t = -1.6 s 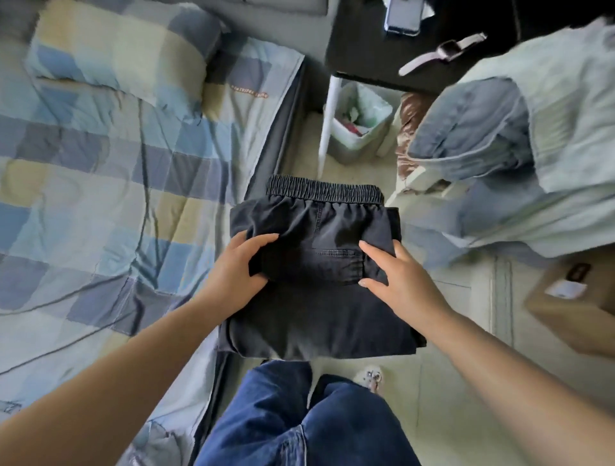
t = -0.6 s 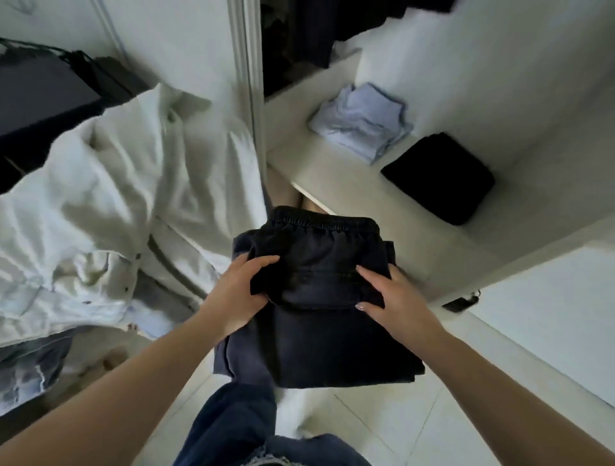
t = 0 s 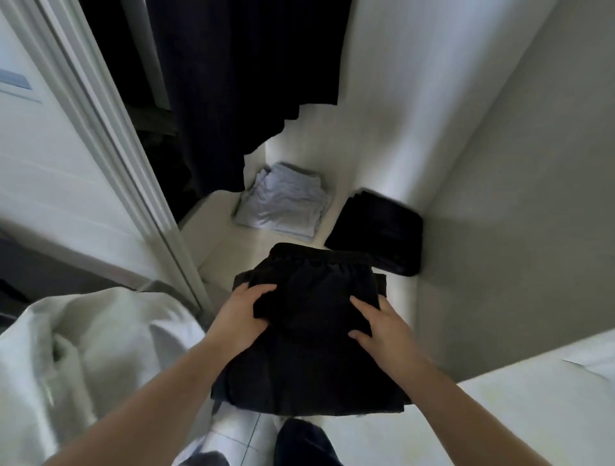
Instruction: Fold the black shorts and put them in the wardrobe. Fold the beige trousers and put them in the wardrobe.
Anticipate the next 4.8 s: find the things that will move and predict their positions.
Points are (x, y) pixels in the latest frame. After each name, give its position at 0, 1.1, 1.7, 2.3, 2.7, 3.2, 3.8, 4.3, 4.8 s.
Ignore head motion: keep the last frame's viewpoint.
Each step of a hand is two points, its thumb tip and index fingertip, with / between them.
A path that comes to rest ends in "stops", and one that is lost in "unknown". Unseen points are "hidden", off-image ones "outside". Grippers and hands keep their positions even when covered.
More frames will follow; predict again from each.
black shorts: (310, 331) (287, 198) stops
left hand: (267, 317)/(277, 282) (258, 189)/(262, 168) (288, 196)/(284, 180) (286, 194)/(283, 175) (297, 194)/(296, 185) (263, 238)/(262, 227) outside outside outside
right hand: (349, 330)/(350, 291) (307, 202)/(315, 186) (293, 200)/(298, 184) (294, 195)/(302, 180) (313, 194)/(313, 188) (295, 229)/(292, 217) (67, 381)/(37, 364) outside outside

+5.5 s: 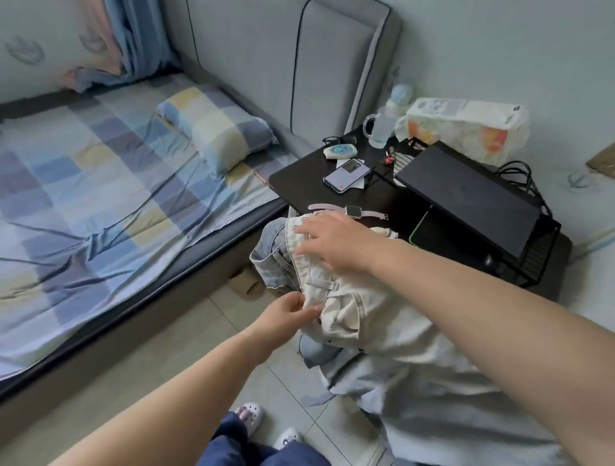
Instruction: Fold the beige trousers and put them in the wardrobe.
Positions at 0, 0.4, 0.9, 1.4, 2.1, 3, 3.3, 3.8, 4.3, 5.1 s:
beige trousers: (399, 322) (396, 320) (406, 298) (301, 253) outside outside outside outside outside outside
left hand: (324, 306)/(313, 314) (297, 296)/(281, 310) (254, 216)/(235, 232) (38, 10)/(2, 35) unknown
right hand: (317, 250)/(290, 247) (296, 233)/(288, 237) (329, 220)/(332, 188) (243, 106)/(266, 108) outside outside outside outside outside outside

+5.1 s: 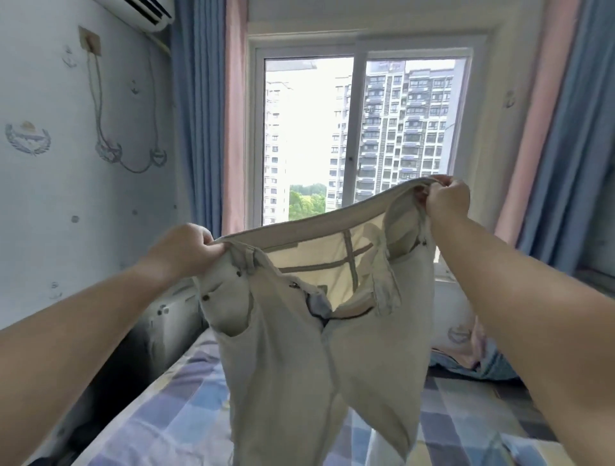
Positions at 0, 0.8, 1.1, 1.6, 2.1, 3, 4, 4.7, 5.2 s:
beige trousers: (327, 351) outside outside outside outside outside outside outside outside
left hand: (227, 242)/(201, 257) outside outside outside outside outside outside outside outside
right hand: (433, 185)/(427, 178) (219, 332)/(215, 327) (159, 410)/(156, 405) outside/(121, 453) outside outside outside outside outside

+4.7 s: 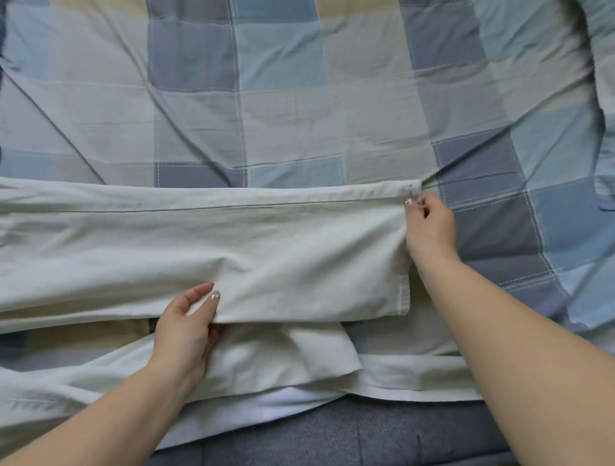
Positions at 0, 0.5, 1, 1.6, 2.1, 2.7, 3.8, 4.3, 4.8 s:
beige trousers: (135, 274) (128, 259) (122, 261) outside outside outside outside (3, 322) (7, 316)
left hand: (217, 291)/(215, 283) (238, 284)/(216, 256) (242, 283)/(217, 242) (142, 381)/(159, 364) (88, 353)/(114, 329) outside/(77, 438) outside outside (68, 408)/(78, 346)
right hand: (412, 199)/(408, 210) (385, 210)/(394, 204) (407, 210)/(420, 203) (333, 344)/(315, 316) (362, 382)/(370, 381) (337, 413)/(341, 411) outside (143, 335)/(157, 297) (186, 341)/(187, 310)

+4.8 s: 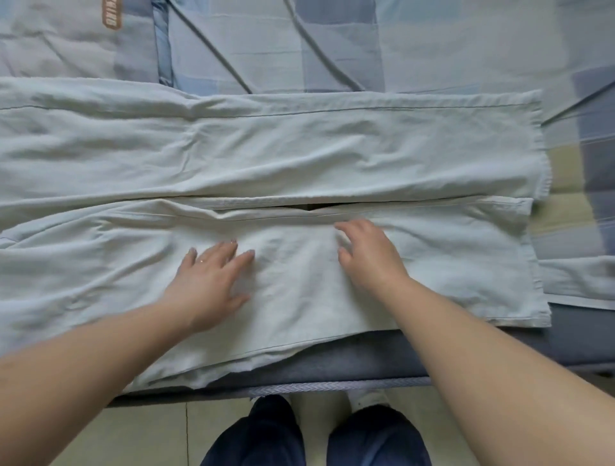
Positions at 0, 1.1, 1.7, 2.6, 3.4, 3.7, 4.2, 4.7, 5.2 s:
beige trousers: (202, 211) (314, 233) (200, 238) (117, 233) (163, 200) (141, 171) (178, 152) (206, 165) (206, 165)
left hand: (250, 290)/(250, 243) (430, 346)/(446, 278) (266, 338)/(262, 314) outside outside outside outside outside (208, 199)/(216, 191)
right hand: (342, 244)/(336, 221) (570, 289)/(564, 288) (314, 331)/(308, 332) (53, 358)/(62, 349) (26, 257)/(17, 260) (44, 156)/(25, 186) (87, 59)/(84, 53) (88, 101)/(79, 105) (364, 168)/(357, 176)

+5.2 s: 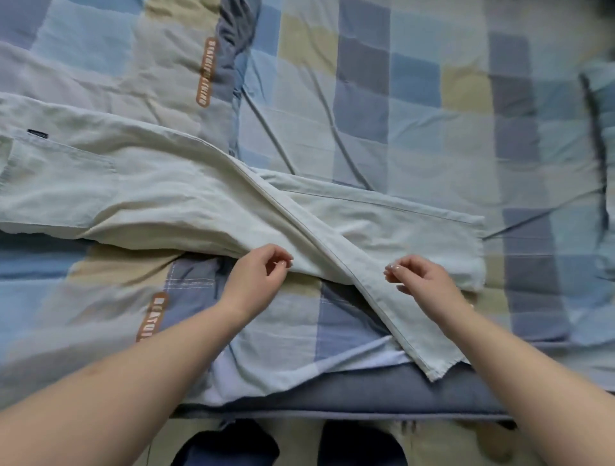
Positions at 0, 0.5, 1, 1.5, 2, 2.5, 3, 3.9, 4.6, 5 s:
beige trousers: (226, 207) (226, 207) (249, 217) (270, 187) (275, 225) (276, 226) (294, 234) (266, 216) (250, 210) (229, 202)
left hand: (282, 265)/(293, 264) (386, 330)/(374, 322) (438, 285)/(427, 287) (475, 194)/(470, 198) (421, 291)/(429, 258) (428, 291)/(438, 263) (495, 285)/(486, 267) (571, 258)/(590, 238) (38, 151)/(40, 144) outside
right hand: (390, 268)/(386, 273) (490, 347)/(464, 325) (469, 341)/(460, 328) (496, 251)/(488, 251) (479, 266)/(484, 274) (493, 259)/(490, 272) (513, 282)/(506, 281) (577, 214)/(571, 200) (133, 44)/(102, 30) outside

